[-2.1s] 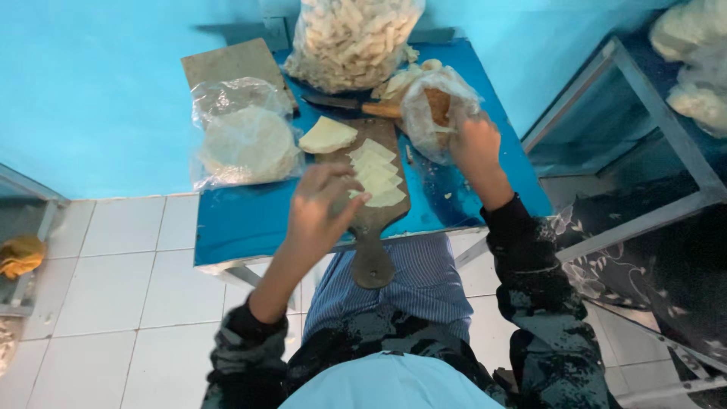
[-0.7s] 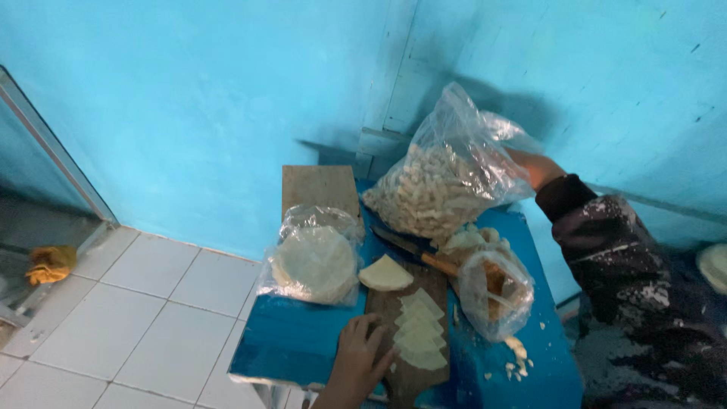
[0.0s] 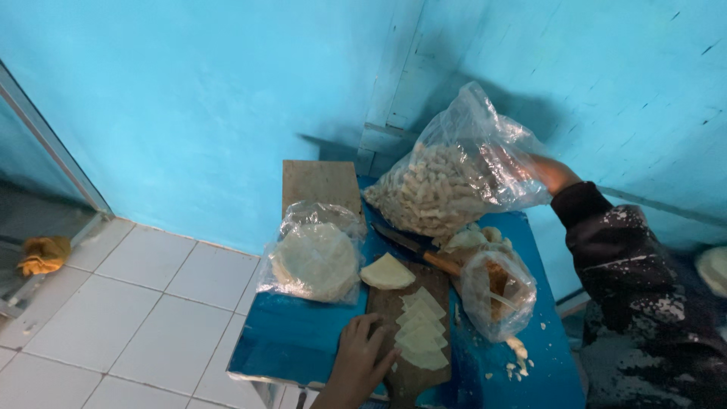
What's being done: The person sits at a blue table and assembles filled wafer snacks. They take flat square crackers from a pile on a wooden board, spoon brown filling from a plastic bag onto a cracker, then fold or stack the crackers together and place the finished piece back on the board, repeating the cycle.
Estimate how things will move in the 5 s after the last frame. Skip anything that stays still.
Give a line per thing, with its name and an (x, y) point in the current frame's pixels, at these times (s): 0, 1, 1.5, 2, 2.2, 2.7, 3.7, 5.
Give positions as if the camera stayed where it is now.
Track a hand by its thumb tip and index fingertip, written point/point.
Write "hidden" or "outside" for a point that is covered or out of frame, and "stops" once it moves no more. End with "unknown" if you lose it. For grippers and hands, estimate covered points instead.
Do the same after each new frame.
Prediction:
small white plastic spoon: hidden hidden (501, 325) (512, 324) (528, 334) (532, 331) (477, 362) (524, 358)
thin pale triangular wrapper: (427, 359) (427, 359) (427, 359) (427, 359) (427, 359) (427, 359) (427, 359) (447, 382)
large clear bag of rolled snacks: (441, 180) (435, 196) stops
left hand: (396, 352)/(392, 328) (395, 355)/(383, 329) (398, 379)/(386, 352) (403, 373)/(390, 347) (417, 376)/(404, 351) (425, 371)/(416, 355) (425, 369)/(418, 360) (428, 373)/(437, 370)
right hand: (515, 159)/(505, 143) (500, 299)/(501, 297) (505, 318)/(502, 301) (535, 317)/(550, 308) (557, 333)/(574, 325) (550, 322)/(562, 316) (504, 363)/(513, 347) (537, 349)/(558, 338)

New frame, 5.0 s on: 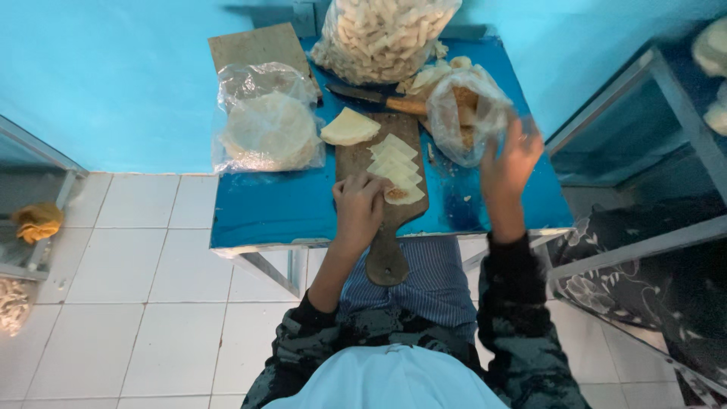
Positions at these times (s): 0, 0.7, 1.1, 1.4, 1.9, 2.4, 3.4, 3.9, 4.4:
thin pale triangular wrapper: (401, 194) (398, 195) (394, 194) (397, 195) (398, 191) (397, 188) (395, 185) stops
left hand: (380, 192)/(388, 185) (387, 197)/(388, 192) (389, 196)/(389, 185) (386, 197)/(388, 195) (390, 199)/(391, 190) (390, 188)/(395, 179) (392, 187)/(392, 181) (392, 179)/(392, 177) (394, 181)/(393, 177)
right hand: (492, 138)/(509, 112) (409, 192)/(426, 165) (399, 199)/(414, 169) (405, 206)/(423, 168) (406, 197)/(422, 154) (405, 188)/(410, 145) (407, 187)/(403, 137) (408, 181)/(407, 137) (412, 181)/(406, 139)

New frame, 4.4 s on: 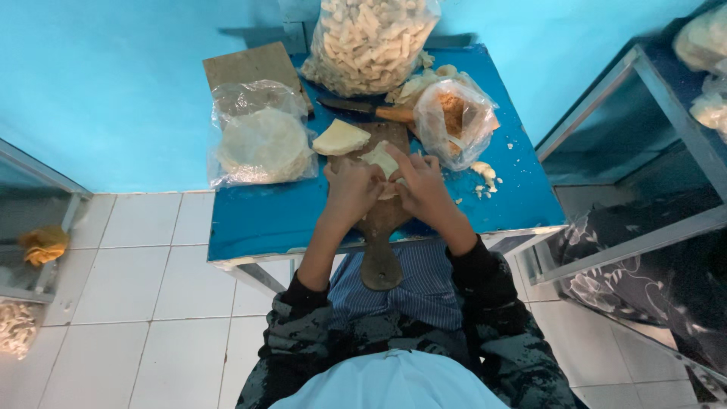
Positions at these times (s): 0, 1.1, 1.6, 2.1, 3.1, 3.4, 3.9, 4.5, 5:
small white plastic spoon: (457, 142) (457, 142) (457, 142) (457, 142) (445, 119) (447, 130) (469, 129) (390, 177) (455, 128)
thin pale triangular wrapper: (387, 187) (400, 195) (450, 181) hidden hidden hidden hidden hidden hidden
left hand: (381, 187)/(379, 183) (397, 198)/(381, 162) (385, 197)/(366, 165) (363, 185)/(353, 170) (370, 189)/(358, 173) (365, 188)/(355, 173) (368, 191)/(354, 181) (370, 182)/(364, 183) (377, 182)/(371, 181)
right hand: (398, 187)/(388, 146) (409, 196)/(424, 151) (456, 189)/(497, 155) outside (454, 123)/(445, 93) (462, 125)/(463, 93) (513, 130)/(534, 106) (426, 187)/(431, 171) (474, 159)/(490, 145)

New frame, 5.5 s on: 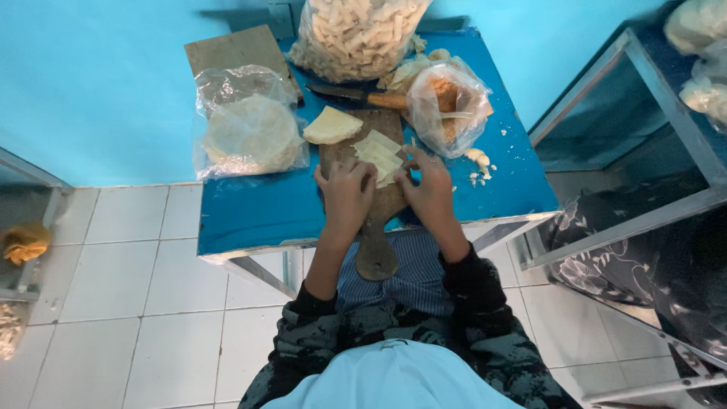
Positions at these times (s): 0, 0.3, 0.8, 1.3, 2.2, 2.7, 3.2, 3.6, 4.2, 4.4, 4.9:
thin pale triangular wrapper: (386, 176) (387, 177) (383, 178) (389, 175) (381, 177) (377, 173) (380, 166) stops
left hand: (374, 177)/(371, 174) (374, 179)/(371, 177) (373, 177)/(365, 169) (374, 178)/(372, 177) (373, 182)/(373, 177) (378, 194)/(371, 179) (373, 168)/(376, 160) (373, 172)/(374, 169) (370, 171)/(375, 168) (367, 168)/(372, 161) (371, 165)/(370, 160)
right hand: (399, 176)/(406, 153) (400, 174)/(409, 138) (398, 171)/(410, 135) (405, 168)/(412, 136) (388, 180)/(391, 146) (388, 174)/(385, 142) (389, 171)/(381, 134) (386, 176)/(381, 141) (391, 166)/(386, 131) (389, 165)/(384, 132) (385, 169)/(383, 154)

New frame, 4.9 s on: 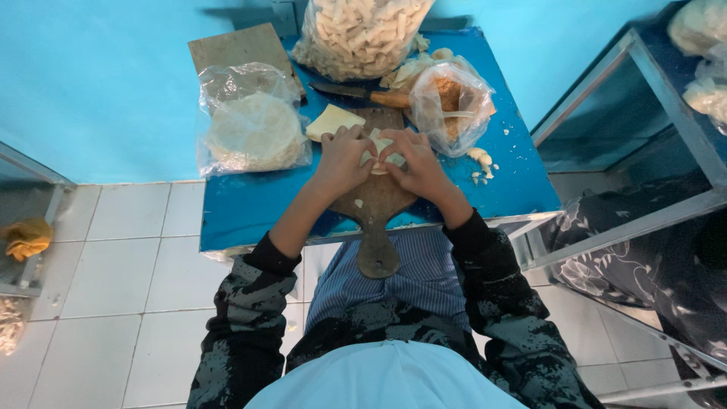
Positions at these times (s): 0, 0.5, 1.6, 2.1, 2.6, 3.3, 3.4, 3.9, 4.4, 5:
small white plastic spoon: (459, 114) (459, 114) (459, 114) (459, 114) (459, 114) (449, 106) (448, 109) (459, 109) (423, 136) (399, 147)
thin pale triangular wrapper: (379, 160) (380, 156) (389, 144) (612, 24) hidden hidden hidden hidden hidden hidden
left hand: (372, 164)/(371, 158) (371, 155)/(370, 152) (388, 144)/(380, 111) (381, 133)/(371, 111) (380, 137)/(367, 112) (378, 137)/(366, 123) (375, 136)/(363, 124) (368, 165)/(356, 146) (366, 164)/(352, 156) (366, 157)/(355, 141)
right hand: (385, 167)/(384, 152) (387, 160)/(384, 142) (397, 146)/(397, 111) (593, 20)/(653, 14) unknown

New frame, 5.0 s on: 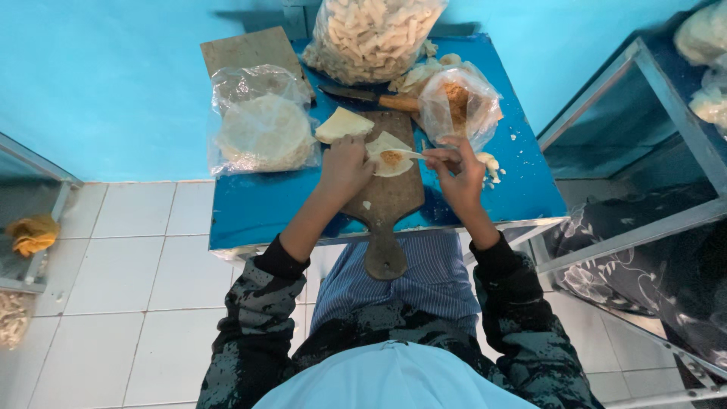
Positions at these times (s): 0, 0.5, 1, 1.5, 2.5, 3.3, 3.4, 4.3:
small white plastic spoon: (408, 155) (408, 155) (408, 154) (410, 151) (460, 132) stops
left hand: (374, 164)/(364, 147) (375, 156)/(368, 149) (373, 157)/(368, 143) (377, 154)/(371, 142) (385, 165)/(381, 161) (383, 167)/(382, 155) (384, 168)/(383, 160) (381, 170)/(380, 166)
right hand: (432, 158)/(444, 143) (435, 156)/(445, 142) (433, 156)/(443, 142) (439, 154)/(453, 139) (407, 163)/(416, 130) (392, 173)/(404, 134) (393, 174)/(407, 132) (393, 179)/(392, 136)

